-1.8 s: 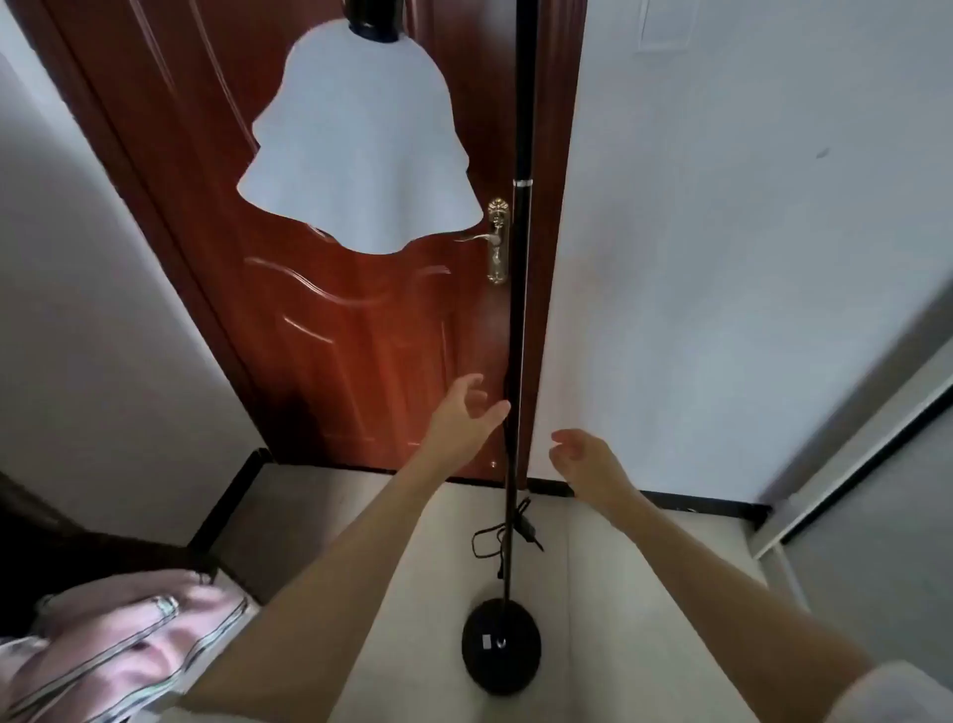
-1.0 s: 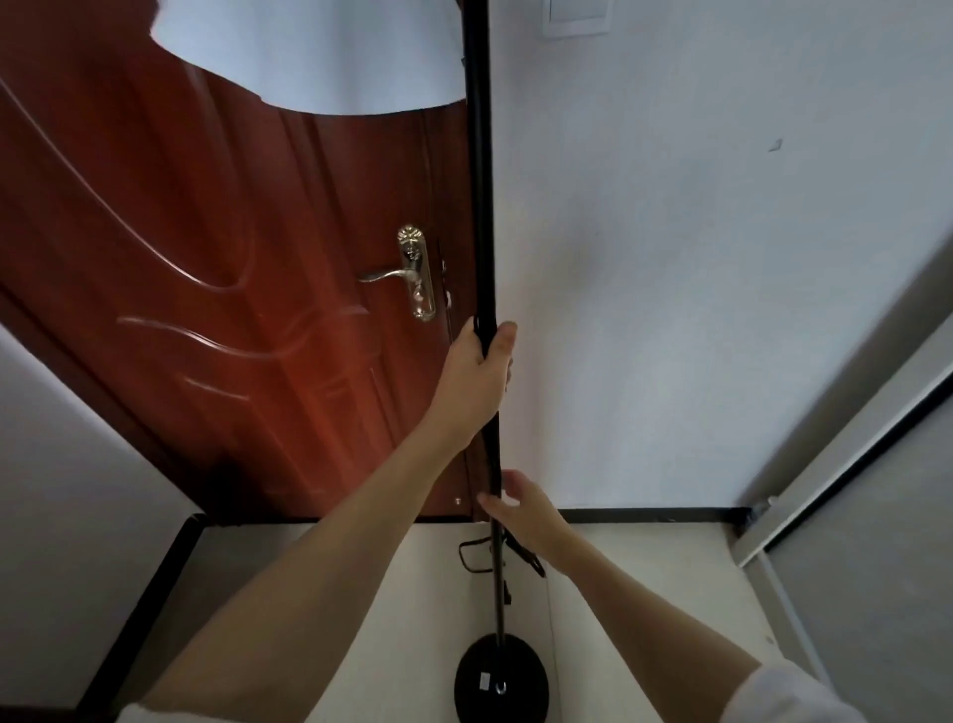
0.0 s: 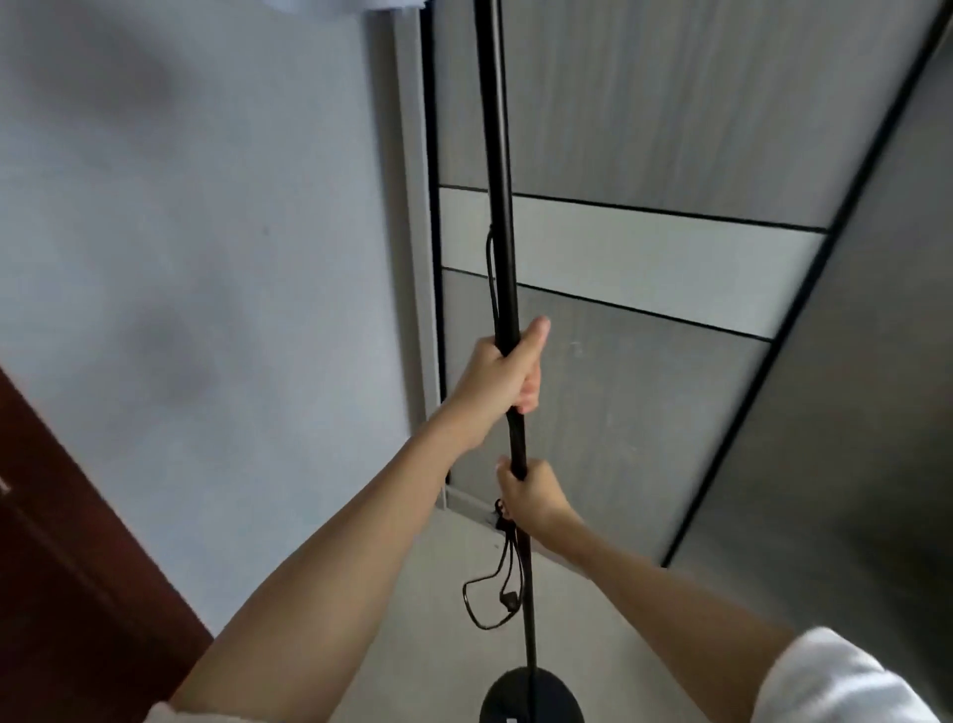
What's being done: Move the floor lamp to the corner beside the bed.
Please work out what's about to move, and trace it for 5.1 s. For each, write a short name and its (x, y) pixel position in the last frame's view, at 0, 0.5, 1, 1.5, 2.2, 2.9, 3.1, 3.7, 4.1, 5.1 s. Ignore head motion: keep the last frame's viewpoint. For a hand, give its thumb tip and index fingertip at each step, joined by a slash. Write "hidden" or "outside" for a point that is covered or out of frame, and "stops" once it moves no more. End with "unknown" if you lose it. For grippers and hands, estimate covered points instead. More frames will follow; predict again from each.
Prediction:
black floor lamp with white shade: (508, 306) outside hidden hidden outside outside outside outside outside outside
left hand: (546, 317)/(518, 374) outside unknown
right hand: (499, 460)/(513, 486) outside outside outside outside outside outside outside outside outside

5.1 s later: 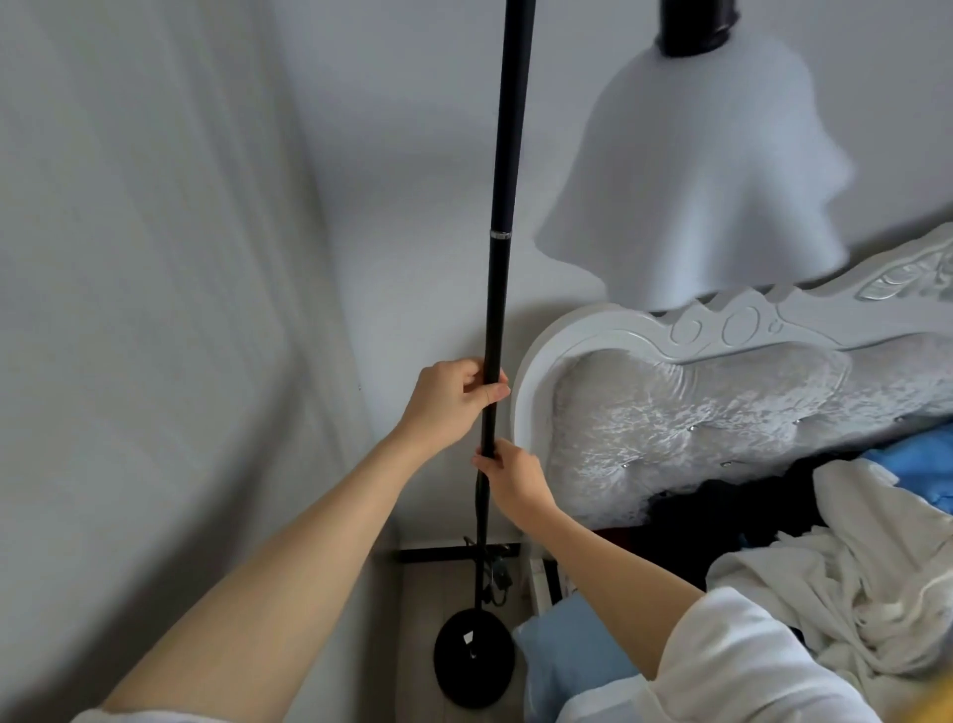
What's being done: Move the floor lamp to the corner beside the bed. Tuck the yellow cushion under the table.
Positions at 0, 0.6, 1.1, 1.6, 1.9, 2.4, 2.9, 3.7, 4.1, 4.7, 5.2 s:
black floor lamp with white shade: (493, 350) (537, 348) (531, 372) (531, 372) (531, 372) (531, 372) (531, 372) hidden hidden hidden hidden
left hand: (506, 385)/(508, 382) (543, 385)/(545, 379) (518, 487)/(488, 444) outside outside unknown
right hand: (475, 451)/(473, 456) (503, 451)/(505, 450) (547, 526)/(543, 504) outside outside outside outside outside outside unknown

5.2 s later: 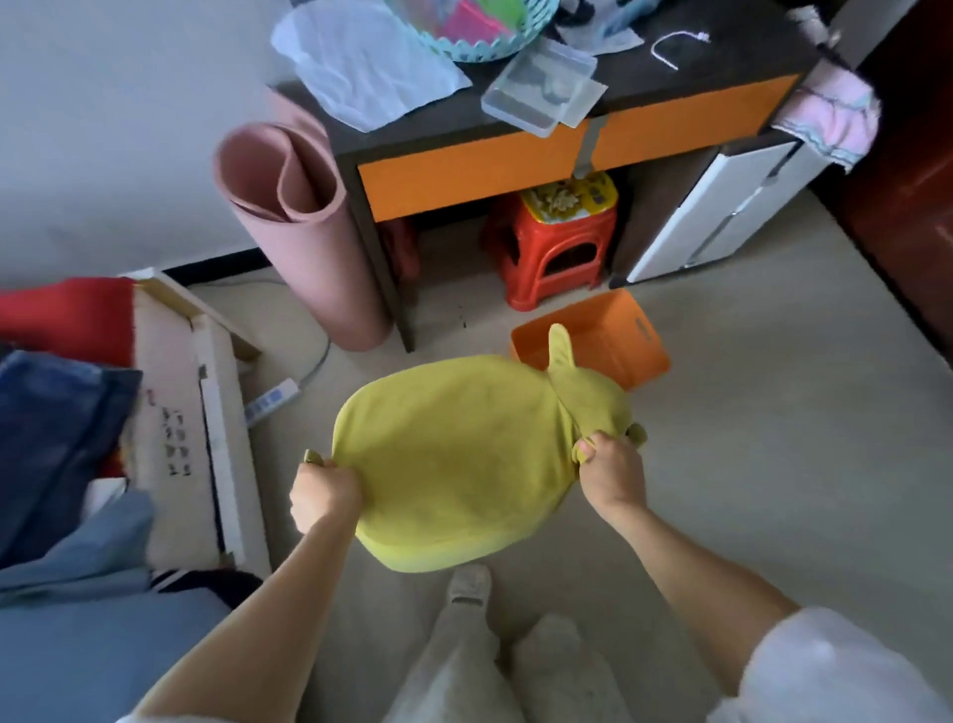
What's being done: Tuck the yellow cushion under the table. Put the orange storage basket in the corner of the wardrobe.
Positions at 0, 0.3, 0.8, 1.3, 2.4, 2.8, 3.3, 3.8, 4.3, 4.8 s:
yellow animal-shaped cushion stool: (465, 455) (415, 440) (407, 408) (439, 414) (463, 359) (468, 348) (461, 287) (454, 264) (447, 284) (447, 284)
orange storage basket: (603, 340) (603, 340) (603, 340) (603, 340) (603, 340) (603, 340) (603, 340) (603, 340) (590, 353) (567, 356)
left hand: (325, 472)/(328, 475) (300, 479)/(306, 488) (343, 454)/(344, 462) (390, 468)/(397, 465) (443, 412)/(428, 410) (468, 409)/(459, 377) (454, 344)/(453, 320) (445, 326)/(449, 302) (469, 373)/(466, 367) (528, 321)/(504, 330)
right hand: (589, 441)/(591, 453) (503, 381)/(507, 392) (468, 361)/(465, 362) (489, 384)/(482, 371) (505, 396)/(483, 375) (494, 401)/(482, 379) (480, 345)/(463, 321) (482, 323)/(479, 299) (540, 374)/(540, 377) (581, 375)/(575, 371)

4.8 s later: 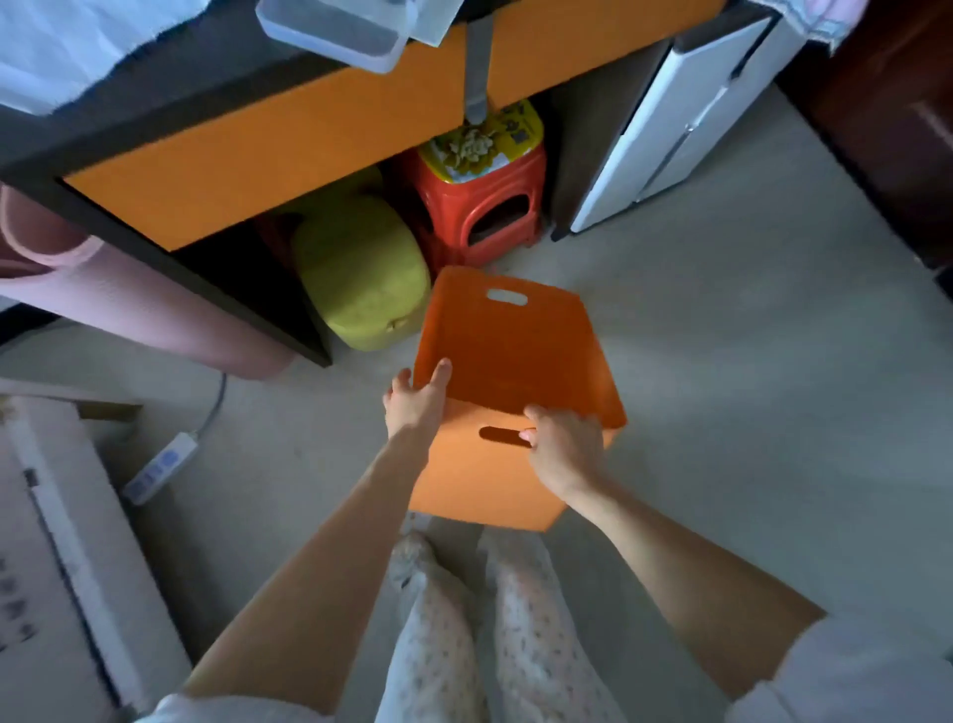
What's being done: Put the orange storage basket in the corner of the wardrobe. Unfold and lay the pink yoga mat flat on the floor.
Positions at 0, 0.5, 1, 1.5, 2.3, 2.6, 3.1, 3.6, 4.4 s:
orange storage basket: (509, 391) (764, 595) outside outside outside outside outside outside hidden
left hand: (442, 362)/(416, 370) (597, 591)/(608, 504) outside outside unknown
right hand: (530, 426)/(521, 418) outside outside outside unknown

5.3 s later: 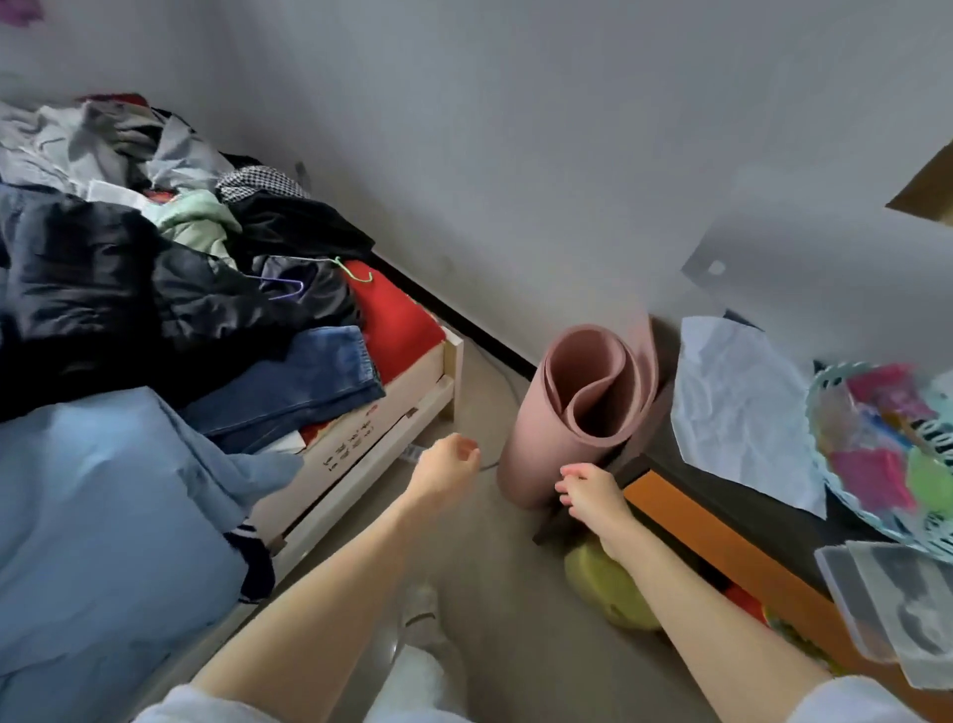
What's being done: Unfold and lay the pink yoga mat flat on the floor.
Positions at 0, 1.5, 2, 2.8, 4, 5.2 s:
pink yoga mat: (573, 414) (477, 416) (449, 487) (418, 721) outside outside
left hand: (472, 449)/(475, 445) (487, 360)/(424, 344) (400, 478)/(380, 441) outside outside outside
right hand: (567, 477)/(558, 468) (484, 418)/(469, 400) (466, 480)/(454, 474) outside outside outside

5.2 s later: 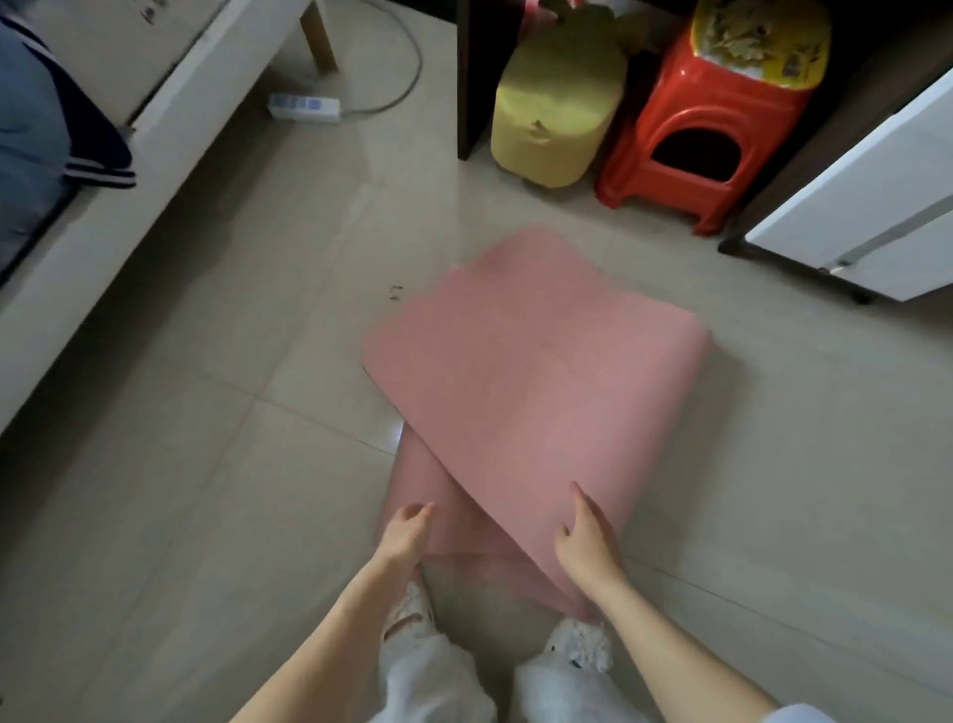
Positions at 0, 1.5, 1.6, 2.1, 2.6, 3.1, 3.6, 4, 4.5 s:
pink yoga mat: (529, 410) (531, 407) (533, 406) (541, 398) (488, 371) (441, 369) (432, 363) (443, 374) (449, 387)
left hand: (434, 504)/(427, 506) (482, 394)/(488, 392) (482, 382)/(483, 375) (477, 366)/(479, 361) (433, 403)/(433, 396) (378, 404)/(375, 407) (456, 419)/(437, 392) (502, 446)/(520, 419) (477, 417)/(497, 383)
right hand: (560, 525)/(572, 480) (503, 485)/(533, 433) (493, 491)/(528, 437) (606, 433)/(605, 392) (544, 434)/(519, 401) (491, 468)/(473, 451) (548, 461)/(544, 420) (561, 456)/(556, 418) (632, 449)/(636, 427)

